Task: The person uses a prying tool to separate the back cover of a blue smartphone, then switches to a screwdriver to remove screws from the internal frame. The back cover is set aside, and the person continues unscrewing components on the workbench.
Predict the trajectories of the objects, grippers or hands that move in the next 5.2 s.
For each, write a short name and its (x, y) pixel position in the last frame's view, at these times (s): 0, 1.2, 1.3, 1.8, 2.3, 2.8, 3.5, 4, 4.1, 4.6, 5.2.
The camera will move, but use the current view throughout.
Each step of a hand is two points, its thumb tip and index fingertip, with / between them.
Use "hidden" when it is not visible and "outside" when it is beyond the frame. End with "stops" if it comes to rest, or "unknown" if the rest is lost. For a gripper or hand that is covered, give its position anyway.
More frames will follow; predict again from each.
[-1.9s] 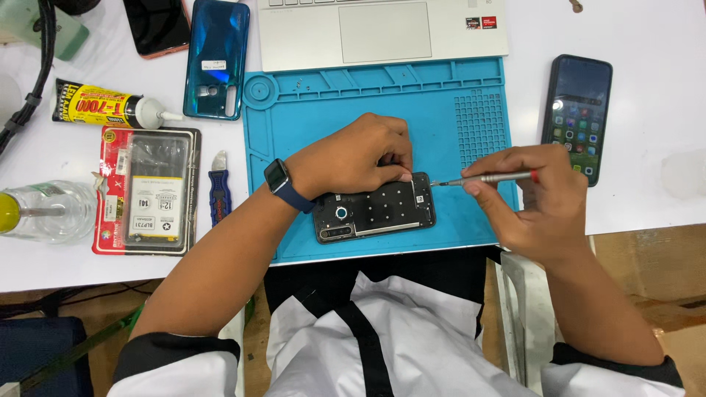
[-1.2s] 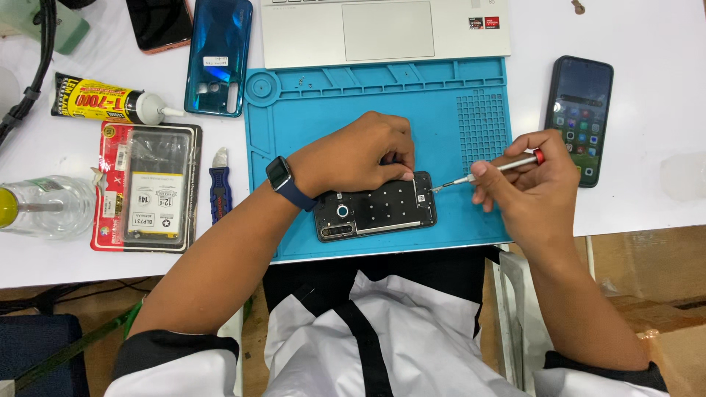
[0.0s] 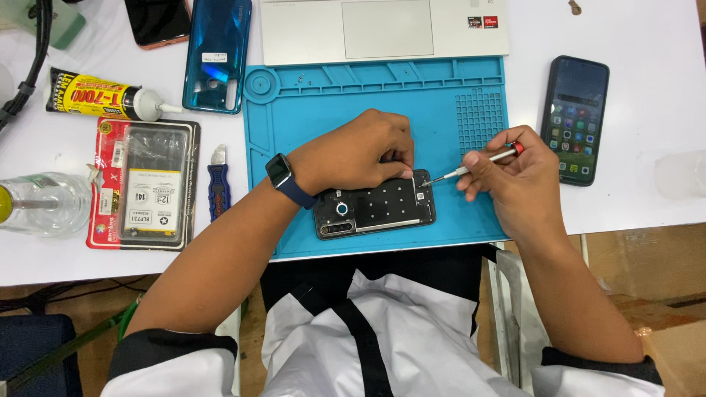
silver precision screwdriver with red cap: (477, 165) (487, 177) (484, 181) (457, 187) (462, 189) (474, 183) (477, 180) (485, 183) (484, 182) (476, 184) (473, 191)
left hand: (407, 170)/(407, 171) (421, 186)/(426, 173) (421, 186)/(428, 177) (425, 189)/(425, 179) stops
right hand: (468, 152)/(487, 146) (476, 163)/(503, 160) (468, 167)/(501, 168) (423, 189)/(456, 184) (439, 183)/(455, 180) (500, 174)/(460, 169) (466, 189)/(478, 173) (471, 175)/(502, 169) (471, 175)/(502, 168) (458, 179)/(483, 176) (434, 202)/(471, 213)

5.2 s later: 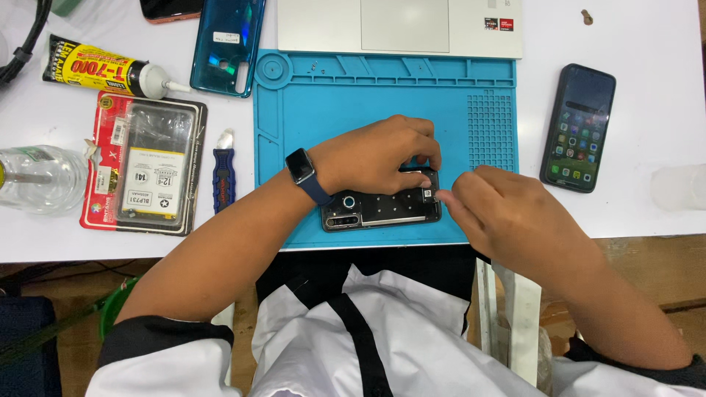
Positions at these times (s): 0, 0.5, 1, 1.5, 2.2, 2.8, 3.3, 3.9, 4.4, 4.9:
silver precision screwdriver with red cap: (484, 190) (482, 195) (487, 190) (501, 187) (483, 189) hidden hidden (476, 196) (481, 195) (482, 195)
right hand: (445, 199)/(482, 211) (463, 198)/(474, 189) (467, 198)/(478, 181) (481, 185)/(522, 175) (455, 188)/(478, 181) (445, 207)/(455, 227) (451, 210)/(448, 211) (467, 189)/(459, 182) (461, 191)/(474, 186) (458, 203)/(473, 195)

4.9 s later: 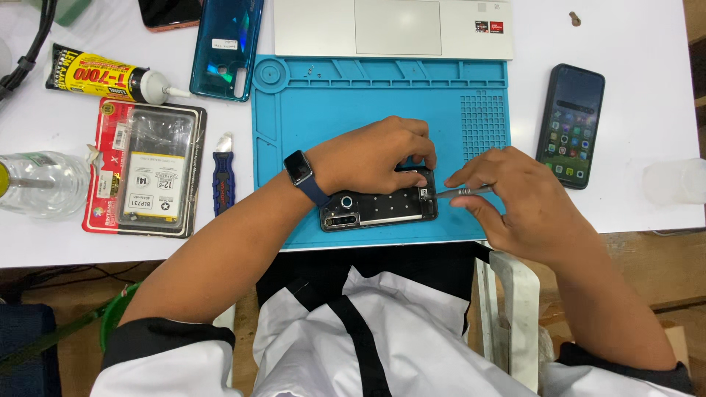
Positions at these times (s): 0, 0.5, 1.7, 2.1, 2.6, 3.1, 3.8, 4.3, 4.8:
silver precision screwdriver with red cap: (475, 191) (483, 184) (485, 208) (482, 211) (468, 218) (483, 219) (486, 215) (484, 199) (483, 206)
right hand: (453, 199)/(466, 192) (471, 178)/(498, 171) (473, 199)/(501, 204) (462, 204)/(488, 209) (445, 236)/(457, 214) (501, 204)/(487, 213) (468, 225)/(481, 213) (471, 196)/(498, 187) (469, 203)/(502, 198)

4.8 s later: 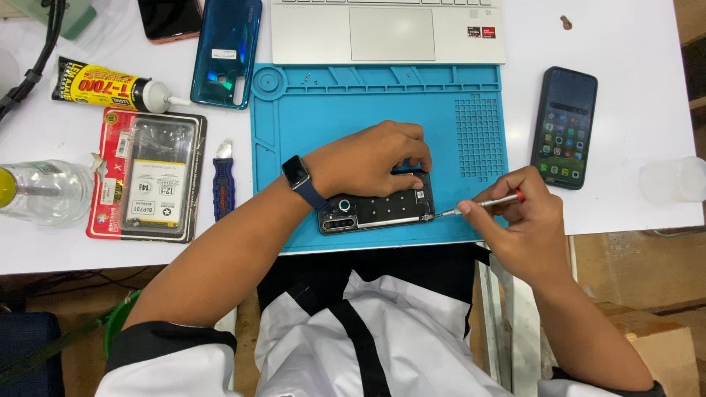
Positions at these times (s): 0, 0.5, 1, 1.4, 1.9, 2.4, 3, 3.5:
silver precision screwdriver with red cap: (478, 206) (466, 213) (453, 222) (454, 221) (455, 219) (471, 215) (471, 195) (471, 196)
left hand: (421, 185)/(424, 170) (417, 173)/(425, 169) (413, 171)/(422, 170) (409, 172)/(416, 177) (409, 171)/(418, 177) (411, 171)/(418, 176) (420, 185)/(427, 185) (417, 177)/(424, 176)
right hand: (464, 204)/(496, 199) (425, 221)/(449, 241) (433, 225)/(453, 245) (435, 221)/(460, 223) (449, 226)/(450, 219) (497, 210)/(455, 204) (459, 193)/(484, 182) (460, 184)/(484, 183)

